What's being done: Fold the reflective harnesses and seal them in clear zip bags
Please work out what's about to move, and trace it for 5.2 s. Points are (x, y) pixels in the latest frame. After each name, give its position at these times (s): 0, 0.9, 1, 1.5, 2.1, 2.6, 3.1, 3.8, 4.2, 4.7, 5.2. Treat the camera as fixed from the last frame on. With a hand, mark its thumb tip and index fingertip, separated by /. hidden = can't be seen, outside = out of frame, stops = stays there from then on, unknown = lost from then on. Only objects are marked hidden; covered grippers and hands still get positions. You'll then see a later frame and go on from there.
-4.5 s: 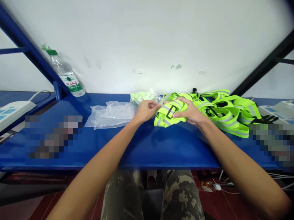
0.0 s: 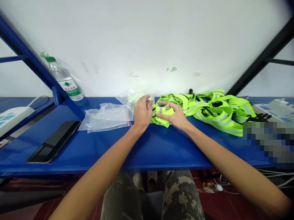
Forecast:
folded neon reflective harness: (164, 114) (167, 108) (167, 108) (169, 106) (167, 107) (166, 110) (168, 113) (166, 113) (170, 107) (170, 108) (169, 109)
clear zip bag: (134, 101) (140, 90) (139, 92) (136, 98) (137, 108) (133, 100) (137, 100) (135, 99) (137, 98) (139, 102) (139, 103)
left hand: (150, 101)/(151, 97) (154, 105)/(155, 100) (155, 104)/(155, 100) (154, 110)/(158, 102) (155, 102)/(152, 96) (150, 104)/(152, 102) (156, 105)/(158, 105) (156, 104)/(159, 102) (155, 107)/(158, 102) (153, 103)/(155, 98) (155, 105)/(158, 102)
right hand: (157, 115)/(166, 111) (164, 106)/(176, 105) (164, 105)/(176, 105) (168, 101)/(176, 99) (167, 105)/(170, 100) (162, 108)/(165, 102) (161, 113)/(171, 109) (160, 113)/(169, 111) (168, 103)/(177, 102) (169, 103)/(174, 99) (165, 106)/(166, 101)

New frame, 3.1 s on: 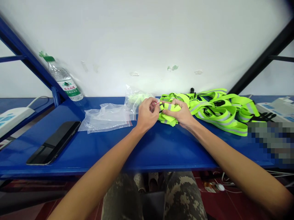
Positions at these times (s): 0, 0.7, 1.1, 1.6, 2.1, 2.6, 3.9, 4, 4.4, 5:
folded neon reflective harness: (170, 113) (168, 113) (172, 107) (172, 108) (170, 109) (170, 113) (172, 110) (172, 110) (170, 111) (171, 108)
clear zip bag: (138, 100) (136, 99) (138, 98) (140, 102) (140, 103) (140, 104) (144, 98) (143, 100) (144, 101) (146, 100)
left hand: (157, 105)/(159, 105) (157, 104)/(160, 101) (157, 106)/(159, 102) (154, 103)/(157, 98) (157, 104)/(159, 102) (159, 103)/(161, 102) (158, 115)/(163, 111) (158, 114)/(162, 111) (157, 114)/(160, 109) (155, 111)/(158, 107)
right hand: (162, 113)/(173, 109) (162, 113)/(171, 110) (169, 103)/(179, 102) (171, 103)/(176, 99) (167, 106)/(167, 100) (161, 111)/(163, 108) (167, 105)/(171, 101) (166, 105)/(170, 101) (164, 111)/(168, 102) (168, 106)/(171, 99)

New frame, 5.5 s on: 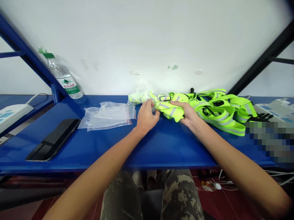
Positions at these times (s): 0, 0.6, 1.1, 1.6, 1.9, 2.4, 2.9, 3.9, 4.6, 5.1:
clear zip bag: (144, 92) (144, 91) (144, 98) (144, 99) (142, 100) (147, 100) (148, 103) (151, 107) (153, 103) (154, 101)
left hand: (155, 111)/(155, 107) (146, 107)/(148, 100) (154, 111)/(152, 102) (152, 107)/(155, 104) (155, 109)/(159, 103) (158, 107)/(161, 105) (160, 115)/(162, 112) (164, 117)/(164, 115) (171, 116)/(167, 104) (170, 115)/(168, 100)
right hand: (169, 103)/(170, 99) (169, 102)/(168, 98) (169, 103)/(171, 99) (166, 105)/(168, 96) (167, 100)/(168, 99) (167, 102)/(173, 98) (168, 101)/(174, 99) (167, 101)/(175, 98) (174, 99)/(173, 95) (169, 99)/(172, 96)

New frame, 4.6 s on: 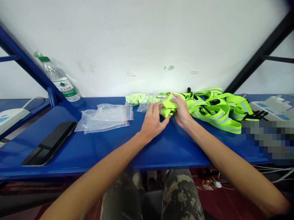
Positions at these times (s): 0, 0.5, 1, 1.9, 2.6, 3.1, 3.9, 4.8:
folded neon reflective harness: (168, 106) (165, 107) (164, 107) (163, 110) (160, 108) (159, 108) (163, 108) (160, 106)
clear zip bag: (149, 104) (151, 102) (150, 102) (151, 103) (151, 104) (154, 104) stops
left hand: (168, 116)/(164, 105) (167, 115)/(164, 101) (164, 113)/(167, 101) (162, 114)/(165, 109) (159, 110)/(161, 103) (161, 106)/(154, 95) (162, 112)/(164, 105) (163, 112)/(163, 106)
right hand: (171, 99)/(169, 95) (165, 100)/(168, 97) (167, 98)/(164, 99) (165, 108)/(163, 99) (163, 106)/(167, 105) (164, 105)/(168, 104) (167, 103)/(171, 104) (163, 105)/(166, 102)

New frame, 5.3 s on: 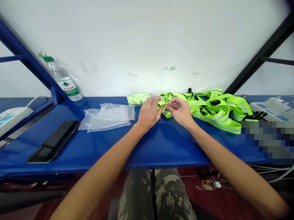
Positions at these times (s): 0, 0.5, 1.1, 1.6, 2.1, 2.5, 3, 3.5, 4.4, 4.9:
folded neon reflective harness: (161, 107) (154, 105) (156, 107) (155, 105) (158, 106) (158, 107) (159, 106) (158, 103) (154, 104) (152, 105)
left hand: (162, 105)/(160, 99) (151, 106)/(153, 107) (156, 113)/(154, 110) (152, 116)/(152, 116) (153, 118)/(155, 118) (154, 117)/(154, 118) (154, 116)/(154, 117) (154, 114)/(154, 119) (157, 112)/(155, 114) (154, 114)/(156, 114)
right hand: (163, 107)/(168, 106) (163, 110)/(165, 111) (162, 110)/(163, 107) (160, 122)/(162, 123) (166, 121)/(169, 123) (167, 120)/(169, 123) (169, 119)/(169, 121) (166, 112)/(166, 107) (161, 108)/(162, 108) (162, 107)/(162, 108)

